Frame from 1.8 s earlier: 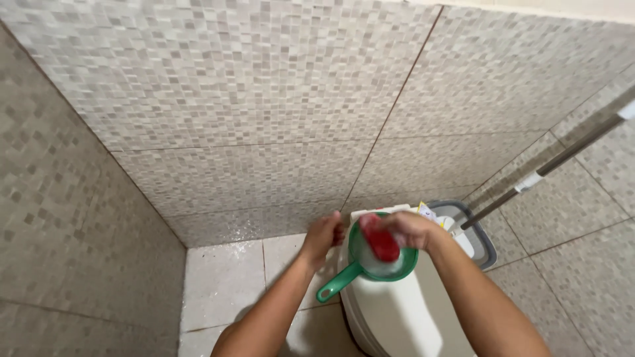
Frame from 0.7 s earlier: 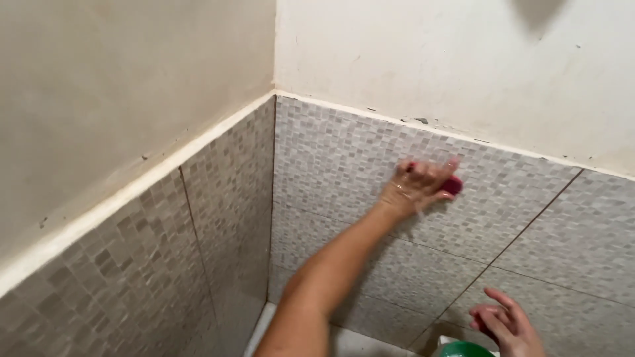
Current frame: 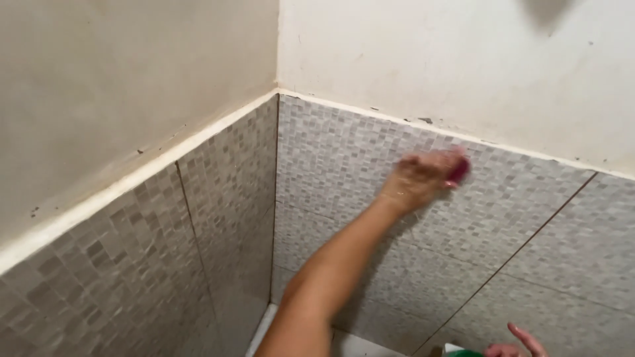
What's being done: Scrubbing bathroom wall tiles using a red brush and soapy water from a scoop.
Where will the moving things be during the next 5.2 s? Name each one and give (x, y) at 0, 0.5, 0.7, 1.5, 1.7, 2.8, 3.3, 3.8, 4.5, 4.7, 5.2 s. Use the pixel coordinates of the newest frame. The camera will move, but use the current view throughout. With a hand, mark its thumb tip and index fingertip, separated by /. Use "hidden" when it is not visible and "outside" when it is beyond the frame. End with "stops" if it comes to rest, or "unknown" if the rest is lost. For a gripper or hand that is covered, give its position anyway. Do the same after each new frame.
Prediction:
red scrub brush: (454, 170) (436, 225) (382, 160) (402, 129) (421, 251) (544, 225) (536, 188) (431, 276) (326, 174) (343, 193) (302, 105)
left hand: (444, 164)/(446, 140) (423, 221)/(432, 212) (380, 154)/(390, 163) (412, 135)/(408, 109) (409, 248)/(425, 242) (516, 229)/(559, 228) (505, 193)/(539, 189) (420, 276)/(441, 275) (337, 188)/(327, 176) (350, 189)/(343, 183) (321, 119)/(301, 98)
right hand: (505, 340)/(510, 319) outside/(505, 340) outside/(509, 350) outside/(496, 353) outside/(491, 350) outside outside outside (389, 313)/(376, 308) (399, 310)/(383, 305) (394, 329)/(382, 333)

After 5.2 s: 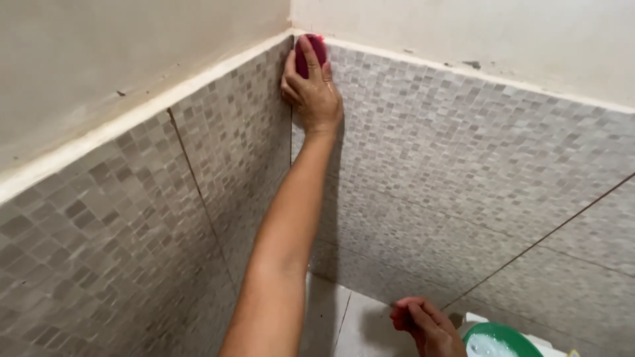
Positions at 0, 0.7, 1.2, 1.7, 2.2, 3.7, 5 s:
red scrub brush: (310, 56) (378, 90) (397, 75) (385, 93) (441, 186) (340, 231) (417, 207)
left hand: (332, 72)/(308, 47) (385, 97)/(378, 85) (399, 88)/(387, 67) (404, 96)/(406, 82) (430, 193)/(449, 187) (343, 217)/(334, 229) (401, 208)/(433, 209)
right hand: (416, 299)/(403, 303) (411, 291)/(398, 299) (424, 298)/(411, 304) (471, 324)/(458, 329) (474, 328)/(457, 334) (461, 327)/(446, 333) (484, 345)/(468, 347)

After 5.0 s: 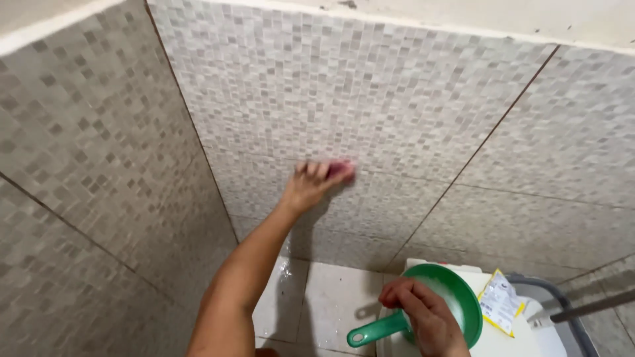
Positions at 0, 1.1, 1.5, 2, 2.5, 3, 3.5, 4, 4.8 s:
red scrub brush: (337, 171) (443, 281) (430, 258) (412, 224) (385, 143) (331, 173) (386, 199) (392, 189) (329, 191)
left hand: (324, 175)/(351, 170) (383, 269)/(383, 269) (342, 289)/(347, 280) (297, 198)/(297, 187) (286, 85)/(263, 42) (285, 155)/(271, 123) (288, 170)/(282, 143) (288, 179)/(281, 155) (314, 192)/(310, 186)
right hand: (403, 288)/(391, 293) (443, 294)/(448, 270) (433, 301)/(434, 275) (436, 197)/(422, 204) (414, 128)/(403, 137) (332, 167)/(358, 173) (371, 191)/(395, 194) (372, 184)/(398, 186) (329, 199)/(332, 191)

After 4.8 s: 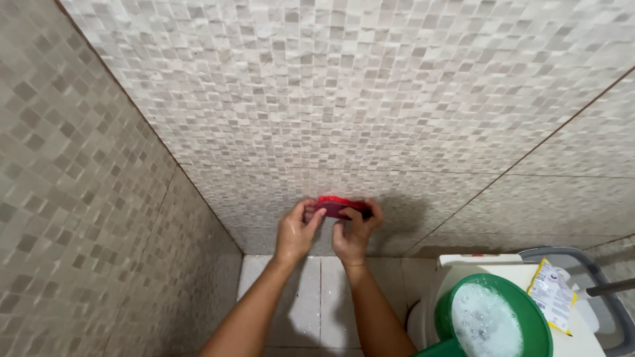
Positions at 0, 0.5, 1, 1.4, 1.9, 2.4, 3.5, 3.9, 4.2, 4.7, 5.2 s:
red scrub brush: (340, 207) (327, 236) (334, 193) (322, 235) (301, 226) (259, 194) (246, 229) (252, 233) (242, 223) (245, 222) (257, 231)
left hand: (322, 211)/(316, 203) (313, 239)/(310, 236) (312, 195)/(309, 190) (307, 237)/(303, 237) (284, 226)/(279, 224) (242, 197)/(236, 195) (232, 229)/(223, 226) (236, 229)/(228, 229) (225, 224)/(216, 222) (225, 223)/(218, 221) (236, 229)/(235, 228)
right hand: (341, 217)/(346, 209) (350, 231)/(354, 234) (364, 194)/(370, 196) (344, 229)/(351, 231) (322, 220)/(331, 221) (280, 191)/(292, 193) (263, 227)/(270, 226) (264, 230)/(268, 228) (259, 222)/(263, 219) (260, 220)/(271, 220) (271, 226)/(280, 225)

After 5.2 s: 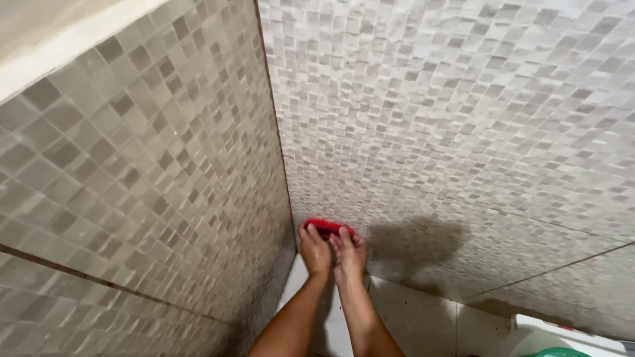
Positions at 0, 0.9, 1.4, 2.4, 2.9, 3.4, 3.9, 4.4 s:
red scrub brush: (329, 229) (400, 265) (433, 268) (497, 284) (506, 283) (527, 255) (491, 221) (526, 222)
left hand: (311, 222)/(309, 221) (392, 260)/(379, 258) (425, 266)/(411, 261) (437, 269)/(436, 261) (437, 256)/(437, 249) (433, 254)/(437, 250) stops
right hand: (343, 229)/(351, 230) (417, 261)/(415, 267) (453, 265)/(454, 266) (497, 280)/(522, 295) (504, 275)/(533, 291) (501, 252)/(546, 254) (476, 231)/(525, 228) (508, 228)/(561, 224)

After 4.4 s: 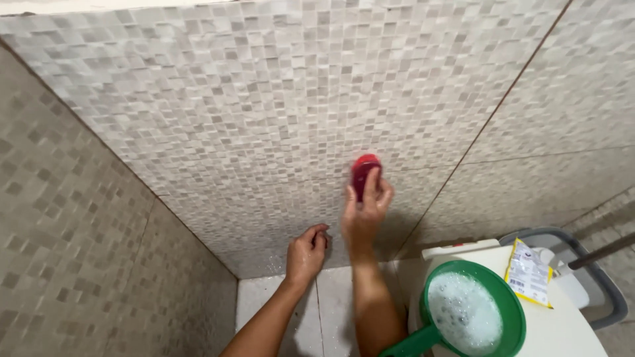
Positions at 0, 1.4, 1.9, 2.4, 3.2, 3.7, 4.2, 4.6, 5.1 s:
red scrub brush: (366, 177) (133, 240) (154, 240) (31, 189) (132, 222) (159, 250) (184, 256) outside outside
left hand: (321, 232)/(326, 225) (218, 264)/(222, 262) (209, 280)/(213, 277) (194, 284)/(205, 279) (189, 285)/(208, 283) (182, 285)/(205, 284) (184, 290)/(205, 290) (186, 299)/(205, 300) (218, 286)/(220, 284)
right hand: (359, 186)/(386, 168) (165, 236)/(166, 204) (199, 239)/(169, 230) (143, 181)/(95, 171) (174, 229)/(160, 205) (179, 251)/(178, 226) (199, 260)/(196, 247) (249, 280)/(238, 269) (264, 286)/(261, 284)

